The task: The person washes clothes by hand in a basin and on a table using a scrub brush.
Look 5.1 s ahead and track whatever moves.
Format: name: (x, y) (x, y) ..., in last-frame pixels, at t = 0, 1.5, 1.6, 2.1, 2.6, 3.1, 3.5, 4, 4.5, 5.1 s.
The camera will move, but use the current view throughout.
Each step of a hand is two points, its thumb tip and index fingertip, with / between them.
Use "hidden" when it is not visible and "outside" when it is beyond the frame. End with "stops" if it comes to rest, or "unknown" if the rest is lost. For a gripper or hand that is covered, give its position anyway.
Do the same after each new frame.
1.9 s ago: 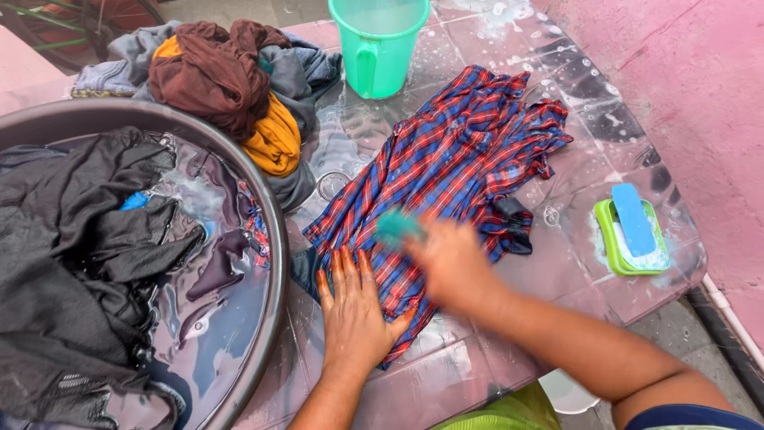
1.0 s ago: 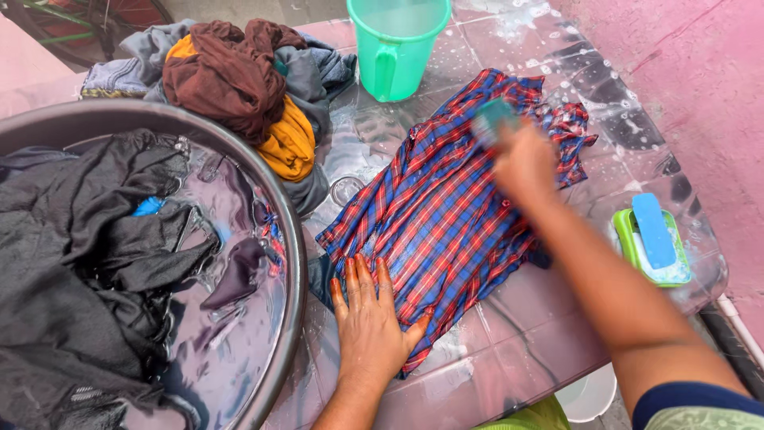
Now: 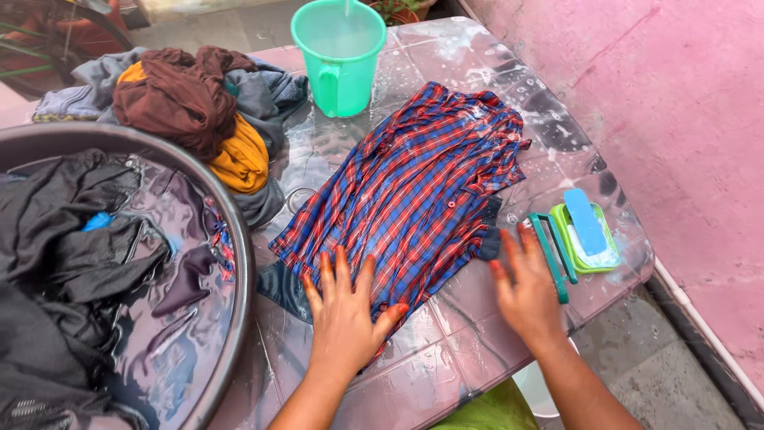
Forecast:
red and blue plaid shirt: (406, 197) (384, 233) (362, 241) (373, 246) (369, 245) (372, 242) (378, 229) (392, 249) (426, 211) (389, 220)
left hand: (401, 300)/(363, 252) (374, 313)/(367, 272) (372, 315)/(366, 278) (379, 316)/(370, 277) (383, 314)/(371, 284) (384, 319)/(368, 284) (387, 311)/(374, 273) (374, 293)/(328, 254) (346, 219)/(344, 206) (387, 269)/(347, 226)
right hand: (496, 260)/(510, 226) (403, 152)/(392, 139) (370, 234)/(368, 224) (350, 280)/(361, 270) (351, 269)/(355, 257) (356, 263)/(367, 255) (365, 238)/(373, 234) (416, 160)/(432, 135) (472, 157)/(468, 139) (455, 147)/(489, 133)

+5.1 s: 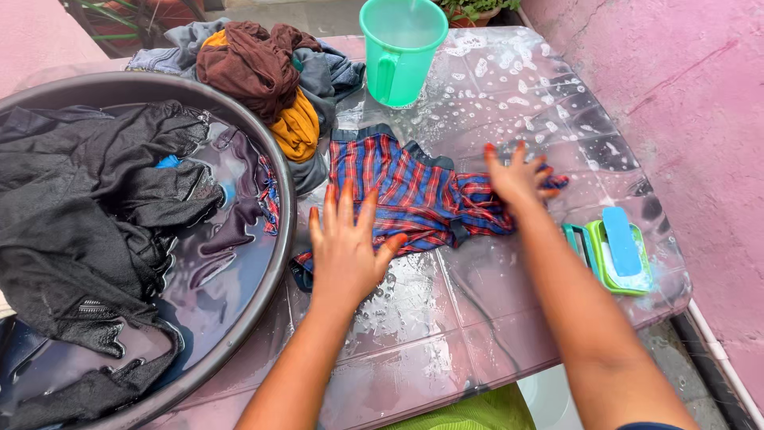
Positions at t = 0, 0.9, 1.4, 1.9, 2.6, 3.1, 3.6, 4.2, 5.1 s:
red and blue plaid shirt: (412, 203) (418, 214) (440, 214) (457, 209) (356, 133) (259, 61) stops
red and blue plaid shirt: (270, 205) (270, 205) (270, 205) (270, 205) (270, 205) (270, 205) (276, 183) (75, 184) (143, 140)
left hand: (402, 243)/(372, 197) (420, 292)/(396, 240) (426, 287)/(408, 237) (482, 231)/(452, 170) unknown
right hand: (488, 147)/(524, 139) (424, 172)/(437, 176) (468, 147)/(478, 166) (491, 149)/(499, 152) (498, 143)/(510, 130) (487, 146)/(494, 132) (491, 160)/(490, 151) (202, 253)/(196, 180) (135, 94)/(118, 36)

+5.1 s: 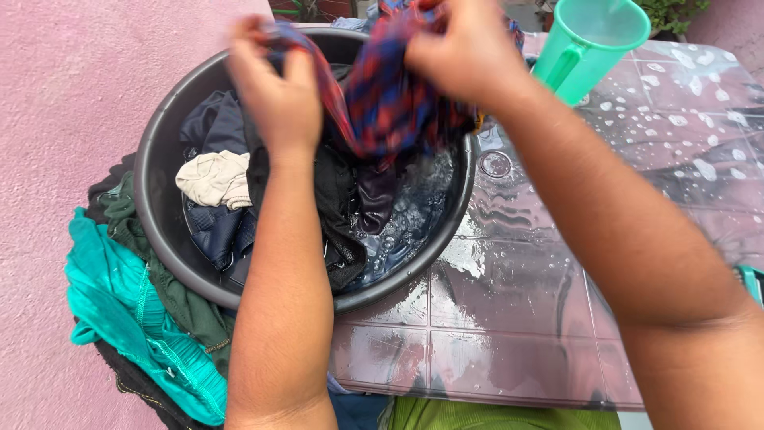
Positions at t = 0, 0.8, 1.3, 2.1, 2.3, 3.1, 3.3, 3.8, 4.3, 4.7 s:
red and blue plaid shirt: (388, 93) (376, 110) (397, 118) (597, 185) (590, 177) (615, 201) (622, 210) (565, 216) (562, 220) (582, 193)
left hand: (294, 41)/(250, 10) (382, 155)/(371, 110) (376, 109)/(374, 103) (445, 125)/(442, 87) (458, 140)/(463, 103) (611, 198)/(584, 151) (597, 177)/(595, 151) (519, 200)/(519, 192) (523, 267)/(513, 221) (507, 227)/(490, 201)
right hand: (395, 54)/(402, 4) (407, 174)/(384, 141) (412, 110)/(392, 80) (664, 186)/(676, 170) (612, 194)/(625, 178) (689, 197)/(671, 191) (707, 198)/(689, 187) (626, 199)/(641, 181) (626, 183)/(631, 164) (688, 108)/(679, 102)

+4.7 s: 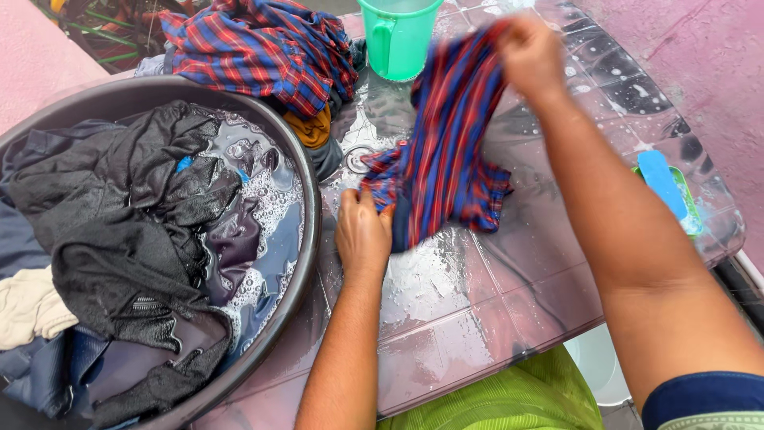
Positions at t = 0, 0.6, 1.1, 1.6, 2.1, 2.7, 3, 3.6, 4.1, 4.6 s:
red and blue plaid shirt: (448, 149) (462, 122) (484, 160) (478, 181) (477, 191) (481, 164) (477, 156) (471, 161) (490, 175) (505, 170)
blue soap bar: (663, 184) (663, 184) (663, 184) (663, 184) (663, 184) (663, 184) (637, 163) (555, 135) hidden hidden
left hand: (397, 208)/(373, 189) (386, 209)/(378, 183) (370, 191)/(372, 191) (384, 204)/(379, 190) (379, 192)/(366, 191) (388, 183)/(370, 162) (442, 217)/(435, 192) (466, 263)/(464, 250) (433, 174)/(420, 154) (415, 30)/(399, 65)
right hand: (506, 37)/(498, 33) (486, 147)/(484, 121) (552, 190)/(532, 179) (528, 106)/(537, 94) (487, 97)/(490, 89) (529, 148)/(529, 118) (629, 175)/(643, 154) (577, 107)/(587, 81) (440, 161)/(460, 126) (445, 163)/(464, 128)

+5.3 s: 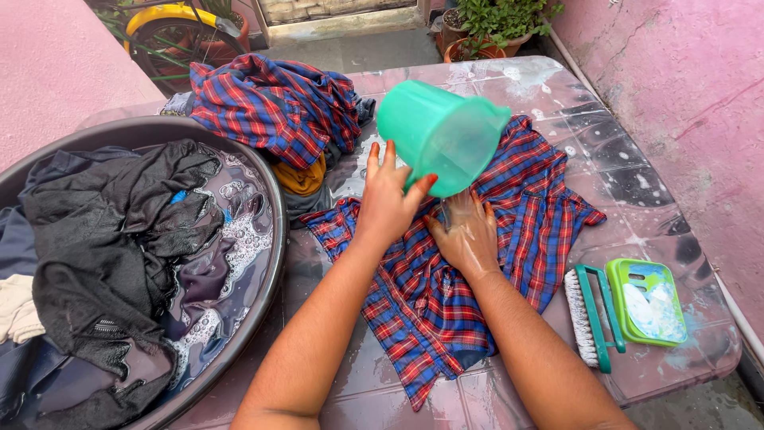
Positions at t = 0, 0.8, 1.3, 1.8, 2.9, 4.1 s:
red and blue plaid shirt: (460, 257) (460, 257) (436, 241) (431, 243) (433, 232) (440, 254)
blue soap bar: hidden hidden hidden (501, 219) (440, 245) (406, 226)
green plastic mug: (439, 136) (412, 98) stops
left hand: (434, 181)/(419, 175) (440, 196)/(400, 167) (409, 336)/(363, 264) (404, 340)/(358, 262) (405, 335)/(360, 264) (400, 300)/(370, 250)
right hand: (428, 224)/(445, 191) (440, 208)/(449, 189) (391, 264)/(384, 235) (416, 279)/(406, 249) (421, 283)/(437, 248) (408, 243)/(423, 214)

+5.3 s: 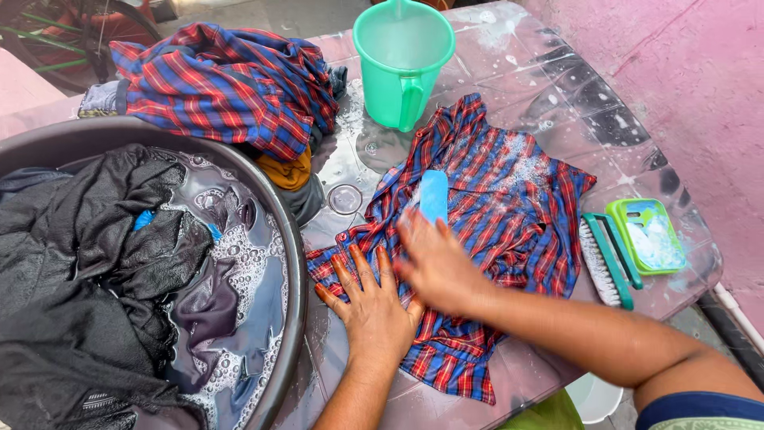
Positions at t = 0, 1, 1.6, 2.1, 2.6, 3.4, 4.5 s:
red and blue plaid shirt: (466, 233) (455, 241) (461, 237) (436, 221) (425, 203) (445, 204) (440, 208)
teal scrub brush: (609, 259) (609, 259) (609, 259) (609, 259) (616, 255) (627, 249) (477, 217)
blue soap bar: (433, 198) (503, 117) (650, 228) stops
left hand: (422, 301)/(378, 247) (425, 289)/(375, 245) (490, 331)/(467, 272) (432, 285)/(394, 231) (405, 257)/(371, 217) (450, 330)/(441, 306) (451, 333)/(395, 256)
right hand: (411, 251)/(414, 222) (521, 138)/(517, 122) (562, 217)/(578, 198) (433, 146)/(453, 115) (450, 130)/(450, 107) (583, 263)/(587, 234) (493, 269)/(469, 240)

